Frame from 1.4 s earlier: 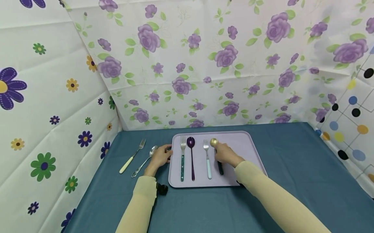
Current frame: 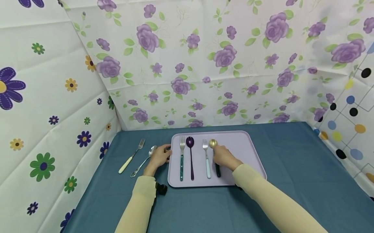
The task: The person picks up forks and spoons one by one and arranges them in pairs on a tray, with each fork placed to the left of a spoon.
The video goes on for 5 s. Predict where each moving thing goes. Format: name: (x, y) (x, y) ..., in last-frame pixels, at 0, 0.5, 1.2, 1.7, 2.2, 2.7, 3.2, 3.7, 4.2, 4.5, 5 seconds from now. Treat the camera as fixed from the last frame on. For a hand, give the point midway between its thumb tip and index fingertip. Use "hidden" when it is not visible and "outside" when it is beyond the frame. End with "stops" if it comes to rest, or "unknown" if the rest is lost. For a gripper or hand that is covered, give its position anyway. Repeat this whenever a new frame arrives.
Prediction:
left hand: (170, 147) (170, 147) (170, 147) (170, 147) (170, 147) (169, 147) (169, 148) (167, 147) (166, 147) (165, 146) (162, 144)
right hand: (212, 157) (212, 157) (213, 149) (220, 145) (232, 140) (241, 137) (247, 136) (248, 136) (249, 137) (249, 139) (249, 142)

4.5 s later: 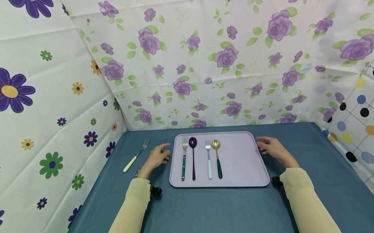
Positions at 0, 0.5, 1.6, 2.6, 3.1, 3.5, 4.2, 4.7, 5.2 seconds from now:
left hand: (168, 147) (165, 144) (156, 144) (150, 145) (147, 144) (142, 146) (139, 151) stops
right hand: (253, 140) (253, 143) (253, 147) stops

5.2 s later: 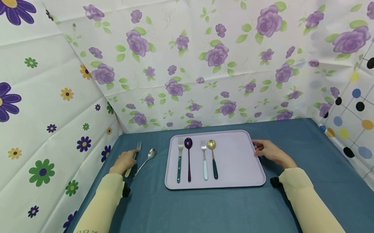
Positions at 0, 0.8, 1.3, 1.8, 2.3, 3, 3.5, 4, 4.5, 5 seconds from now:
fork with cream handle: (133, 159) (138, 153) (141, 152) (149, 148) (154, 146) (163, 146) (169, 147) (175, 147) (180, 144) (187, 143)
left hand: (136, 154) (140, 148) (143, 145) (150, 141) (154, 141) (164, 140) (170, 141) (175, 140) (180, 138) (187, 138)

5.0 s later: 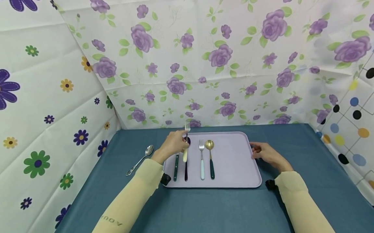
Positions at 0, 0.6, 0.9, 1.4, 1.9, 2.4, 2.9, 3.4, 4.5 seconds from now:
fork with cream handle: (186, 142) (197, 143) (201, 144) (206, 145) (211, 147) (217, 148) (223, 151) (225, 154) (227, 157)
left hand: (187, 137) (196, 138) (200, 139) (205, 140) (210, 143) (216, 144) (221, 148) (223, 154) (223, 159)

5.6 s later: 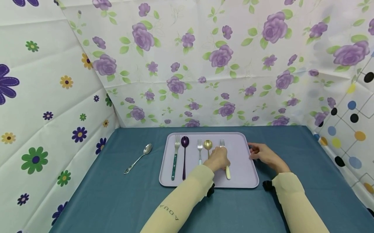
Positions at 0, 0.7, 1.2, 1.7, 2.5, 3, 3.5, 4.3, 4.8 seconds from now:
left hand: (223, 161) (224, 158) (213, 140) (202, 137) (172, 136) (155, 142) (148, 149) (143, 154) (142, 156)

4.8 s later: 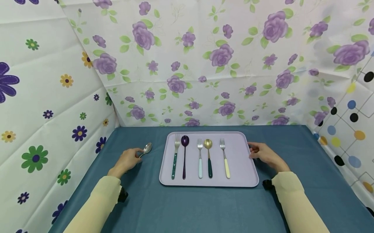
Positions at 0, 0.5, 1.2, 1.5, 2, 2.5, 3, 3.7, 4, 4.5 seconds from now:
ornate silver spoon: (140, 157) (140, 158) (140, 159) (141, 158) (148, 154) (156, 152) (167, 149) (180, 146) (186, 145) (189, 147)
left hand: (142, 155) (141, 156) (143, 156) (144, 156) (150, 152) (157, 149) (168, 146) (180, 143) (185, 143) (189, 144)

